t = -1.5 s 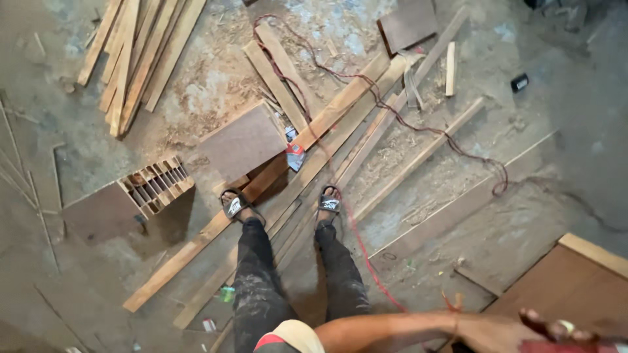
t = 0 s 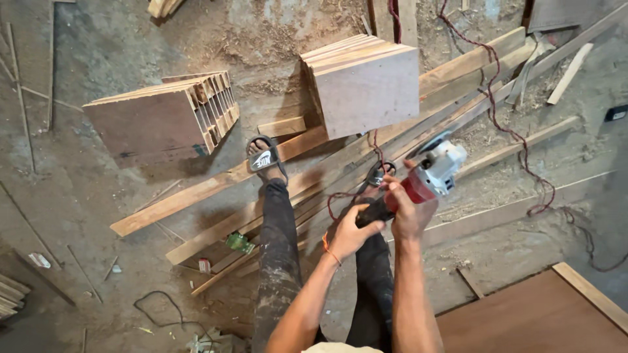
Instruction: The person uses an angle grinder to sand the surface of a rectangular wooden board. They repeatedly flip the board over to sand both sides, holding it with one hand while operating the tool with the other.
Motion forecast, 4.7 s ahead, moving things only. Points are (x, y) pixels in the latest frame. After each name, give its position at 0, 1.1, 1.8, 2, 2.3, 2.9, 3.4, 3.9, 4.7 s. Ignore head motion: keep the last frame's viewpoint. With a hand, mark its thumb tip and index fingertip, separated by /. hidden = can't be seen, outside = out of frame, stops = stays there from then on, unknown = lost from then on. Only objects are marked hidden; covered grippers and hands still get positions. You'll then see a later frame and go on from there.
red and silver angle grinder: (420, 182) (369, 158) (371, 156) (363, 157) (375, 153) (361, 163) (437, 152) (426, 146) (358, 160)
left hand: (379, 223)/(371, 210) (364, 213)/(356, 202) (346, 80)/(348, 62) stops
right hand: (392, 183)/(406, 163) (354, 172)/(381, 161) (358, 175)/(383, 165) (356, 175)/(379, 165) (367, 171)/(391, 163) (360, 181)/(383, 168) (414, 172)/(439, 167) (410, 169)/(437, 157) (353, 178)/(375, 165)

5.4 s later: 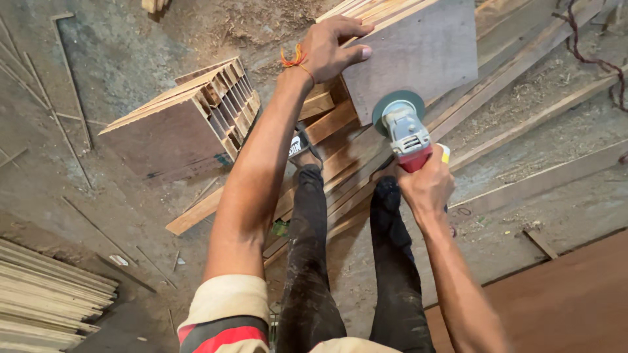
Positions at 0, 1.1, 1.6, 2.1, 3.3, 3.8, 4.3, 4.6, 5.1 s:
red and silver angle grinder: (407, 137) (412, 131) (405, 139) (463, 122) (544, 156) (448, 99) (442, 72) (509, 84) (393, 68)
plain rectangular plywood board: (412, 55) (412, 55) (412, 55) (412, 55) (398, 65) (399, 73) (402, 70) (401, 68) (406, 71)
left hand: (366, 53)/(368, 27) (368, 50)/(369, 24) (365, 51)/(367, 26) (365, 52)/(366, 26) (371, 115)/(408, 43) (362, 102)/(344, 84) (363, 101)/(345, 90) stops
right hand: (399, 161)/(425, 146) (407, 155)/(433, 138) (401, 161)/(427, 146) (445, 152)/(479, 135) (516, 175)/(552, 162) (431, 131)/(471, 112) (428, 119)/(463, 95) (474, 120)/(520, 102) (390, 106)/(423, 84)

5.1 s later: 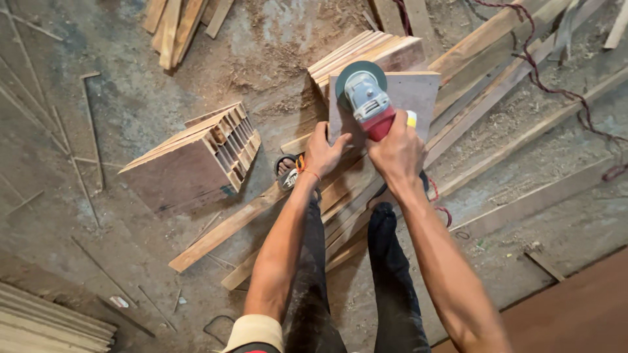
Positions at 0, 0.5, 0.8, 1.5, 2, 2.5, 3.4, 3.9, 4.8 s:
red and silver angle grinder: (370, 106) (479, 107) (402, 131) (407, 111) (380, 97) (384, 94) (509, 167) (506, 169) (464, 148)
plain rectangular plywood board: (385, 109) (379, 106) (377, 108) (384, 102) (383, 101) (381, 103) (382, 98) (375, 96) (384, 98)
left hand: (348, 135)/(333, 129) (347, 134)/(332, 125) (346, 135)/(332, 125) (347, 131)/(335, 119) (344, 131)/(335, 121) (344, 133)/(334, 123) (404, 131)/(431, 54) (402, 85)/(403, 68) (350, 137)/(335, 132)
right hand: (371, 138)/(397, 117) (452, 137)/(489, 120) (402, 160)/(428, 141) (402, 144)/(428, 124) (378, 133)/(402, 110) (384, 133)/(411, 108) (487, 179)/(493, 171) (487, 187)/(490, 176) (447, 177)/(470, 163)

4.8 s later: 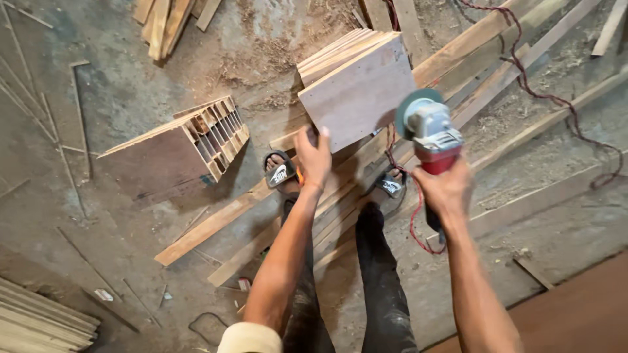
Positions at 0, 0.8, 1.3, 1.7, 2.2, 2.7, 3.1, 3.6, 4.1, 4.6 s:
red and silver angle grinder: (434, 139) (389, 122) (351, 103) (406, 66) (382, 105) (378, 104) (401, 113) (398, 69) (418, 71) (450, 152)
plain rectangular plywood board: (360, 92) (371, 88) (368, 87) (364, 94) (372, 86) (367, 86) (361, 89) (355, 99) (356, 95) (359, 94)
left hand: (325, 129)/(311, 125) (343, 144)/(313, 129) (341, 143)/(319, 133) (340, 144)/(319, 134) (343, 145)/(320, 131) (337, 146)/(313, 130) (336, 147)/(317, 130) (333, 150)/(318, 136) (331, 150)/(316, 136) (336, 150)/(321, 138)
right hand: (417, 167)/(439, 154) (378, 156)/(402, 132) (361, 134)/(375, 113) (406, 105)/(430, 79) (380, 139)/(401, 115) (382, 139)/(402, 114) (398, 150)/(418, 125) (393, 113)/(421, 83) (401, 109)/(439, 82) (432, 173)/(463, 159)

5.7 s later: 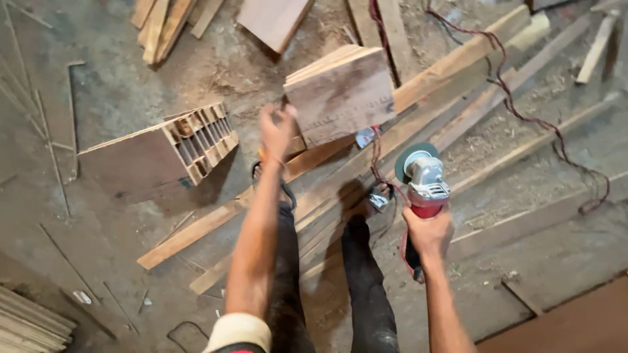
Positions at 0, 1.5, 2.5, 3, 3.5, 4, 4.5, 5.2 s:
red and silver angle grinder: (425, 188) (381, 92) (442, 86) (452, 204) (458, 207) (395, 146) (306, 102) (411, 85)
rectangular plywood board with printed lettering: (341, 98) (341, 98) (341, 98) (342, 96) (347, 66) (338, 99) (355, 96) (343, 105)
left hand: (292, 110)/(276, 102) (326, 136)/(312, 134) (313, 123)/(286, 108) (389, 85)/(399, 78) (341, 31)/(329, 23) (314, 141)/(295, 133) (321, 135)/(310, 127) (317, 138)/(308, 133)
right hand: (407, 205)/(431, 194) (379, 129)/(400, 104) (421, 116)/(451, 103) (429, 215)/(443, 211) (436, 218)/(451, 214) (379, 170)/(405, 153) (305, 126)/(329, 107) (394, 115)/(425, 94)

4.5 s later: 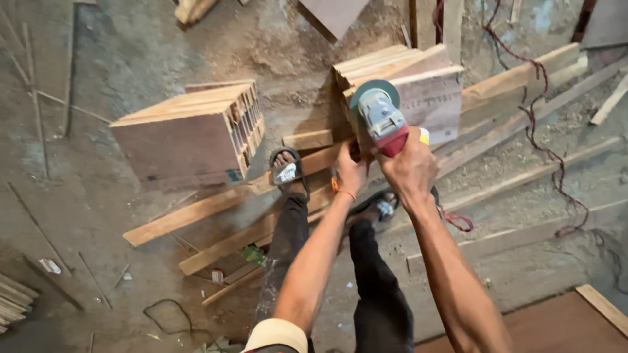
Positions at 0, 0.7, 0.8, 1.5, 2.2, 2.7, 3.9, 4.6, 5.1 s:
red and silver angle grinder: (383, 122) (493, 127) (464, 123) (495, 109) (392, 140) (468, 149) (497, 207) (459, 165) (507, 137)
rectangular plywood board with printed lettering: (412, 113) (399, 121) (400, 114) (407, 114) (409, 109) (401, 109) (426, 106) outside outside
left hand: (372, 149)/(359, 137) (370, 153)/(358, 143) (370, 152)/(357, 142) (375, 154)/(359, 144) (362, 86)/(360, 82) (362, 89)/(360, 85) (395, 106)/(390, 76) outside outside
right hand: (376, 147)/(407, 133) (466, 154)/(504, 140) (445, 158)/(477, 144) (469, 140)/(509, 126) (392, 169)/(413, 151) (442, 173)/(475, 166) (469, 202)/(488, 200) (437, 164)/(450, 161) (485, 132)/(498, 131)

